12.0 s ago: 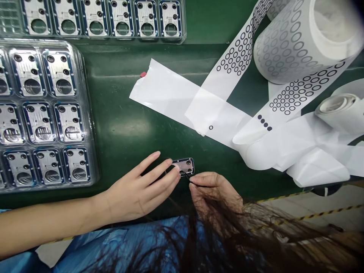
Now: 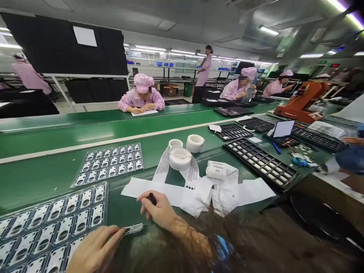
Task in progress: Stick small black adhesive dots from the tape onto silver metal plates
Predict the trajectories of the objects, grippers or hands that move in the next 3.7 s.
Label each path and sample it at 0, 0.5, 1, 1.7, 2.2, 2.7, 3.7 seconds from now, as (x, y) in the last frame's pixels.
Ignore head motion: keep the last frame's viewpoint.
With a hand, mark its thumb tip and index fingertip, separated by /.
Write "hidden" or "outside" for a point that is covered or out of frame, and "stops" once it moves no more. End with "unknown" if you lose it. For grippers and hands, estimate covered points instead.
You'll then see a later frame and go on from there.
black tweezers: (152, 199) hidden hidden (204, 173) stops

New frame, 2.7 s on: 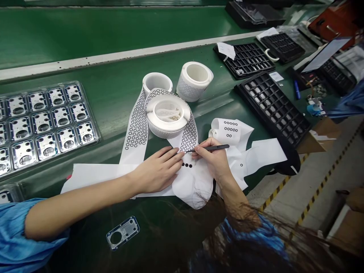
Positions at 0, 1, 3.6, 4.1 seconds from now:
black tweezers: (210, 149) (210, 148) hidden (136, 229)
silver metal plate with blue rim: (122, 233) (122, 233) (131, 234) (132, 234)
left hand: (177, 175)/(181, 163) (178, 175)/(181, 163) outside/(138, 243) outside/(138, 245)

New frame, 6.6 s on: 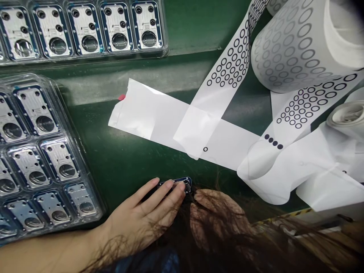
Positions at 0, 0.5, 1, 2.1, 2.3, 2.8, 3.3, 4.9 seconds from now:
black tweezers: hidden hidden hidden (286, 73) (272, 76) (264, 74) (266, 72) (270, 74)
left hand: (168, 216)/(181, 198) (169, 216)/(182, 198) (171, 214)/(182, 192) (195, 111)/(205, 91) (190, 112)/(201, 94) (186, 113)/(199, 94) stops

